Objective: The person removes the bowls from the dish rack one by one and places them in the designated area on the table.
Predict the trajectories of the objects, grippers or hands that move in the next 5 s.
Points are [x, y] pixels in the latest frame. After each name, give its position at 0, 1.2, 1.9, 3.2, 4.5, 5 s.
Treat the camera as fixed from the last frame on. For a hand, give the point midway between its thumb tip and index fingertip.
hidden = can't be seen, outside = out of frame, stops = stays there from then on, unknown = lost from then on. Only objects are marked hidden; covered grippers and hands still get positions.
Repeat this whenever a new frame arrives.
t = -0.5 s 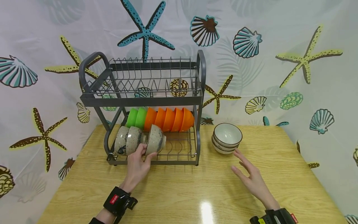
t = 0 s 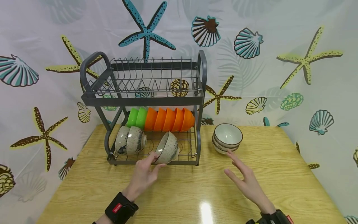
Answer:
speckled ceramic bowl with blue fish pattern: [167, 148] [191, 177] [209, 181] [252, 159] [254, 147] [255, 148]
left hand: [166, 161] [186, 188] [192, 187] [189, 183] [177, 172] [161, 158]
right hand: [225, 159] [198, 185] [210, 194] [246, 170] [249, 157] [248, 154]

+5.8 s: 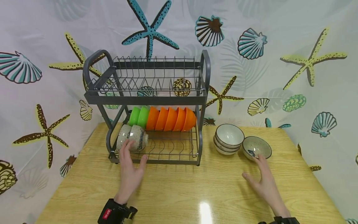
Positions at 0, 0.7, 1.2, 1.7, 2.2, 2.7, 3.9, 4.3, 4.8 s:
speckled ceramic bowl with blue fish pattern: [138, 139] [138, 139] [137, 138] [138, 138] [138, 138] [141, 138] [153, 143] [162, 149] [176, 160]
left hand: [143, 147] [136, 140] [137, 136] [138, 135] [140, 136] [142, 137] [155, 153] [165, 162] [177, 174]
right hand: [245, 163] [241, 165] [241, 165] [241, 164] [241, 164] [242, 163] [232, 162] [223, 163] [213, 165]

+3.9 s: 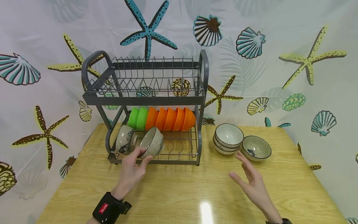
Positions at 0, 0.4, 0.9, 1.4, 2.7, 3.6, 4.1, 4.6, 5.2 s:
speckled ceramic bowl with blue fish pattern: [152, 143] [161, 149] [175, 160] [183, 169] [193, 181] [217, 179] [240, 169] [257, 160] [263, 147]
left hand: [154, 154] [164, 162] [176, 174] [182, 182] [189, 193] [185, 182] [181, 182] stops
right hand: [231, 162] [223, 162] [212, 165] [202, 171] [197, 194] [218, 192] [237, 182] [251, 173] [255, 158]

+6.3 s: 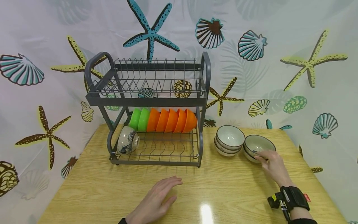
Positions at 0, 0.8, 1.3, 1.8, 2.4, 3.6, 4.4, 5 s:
left hand: [181, 186] [181, 186] [169, 172] [148, 155] [128, 144] [131, 136] [130, 137] [127, 138]

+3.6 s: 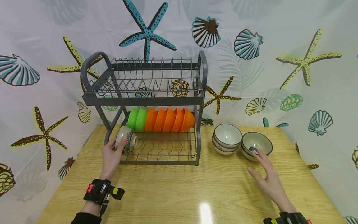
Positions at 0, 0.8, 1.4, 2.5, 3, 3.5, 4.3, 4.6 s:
speckled ceramic bowl with blue fish pattern: [125, 140] [125, 140] [124, 139] [150, 146] [166, 157] [179, 171] [191, 183] [193, 186]
left hand: [128, 136] [128, 137] [125, 138] [150, 150] [165, 163] [178, 176] [187, 191] [189, 193]
right hand: [247, 159] [248, 159] [248, 159] [236, 158] [225, 160] [214, 166] [198, 185] [200, 194]

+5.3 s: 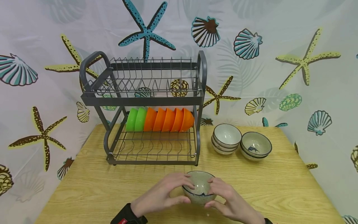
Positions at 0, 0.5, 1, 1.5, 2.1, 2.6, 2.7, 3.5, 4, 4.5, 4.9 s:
speckled ceramic bowl with blue fish pattern: [200, 187] [222, 176] [238, 167] [255, 155] [264, 144] [261, 140] [261, 140] [259, 141] stops
left hand: [192, 191] [182, 176] [176, 171] [175, 171] [175, 172] [175, 172] [175, 172] [175, 173] [176, 173] [175, 173] [172, 170]
right hand: [205, 198] [225, 190] [237, 182] [249, 170] [256, 158] [254, 151] [253, 150] [251, 152] [251, 152] [250, 151] [247, 151]

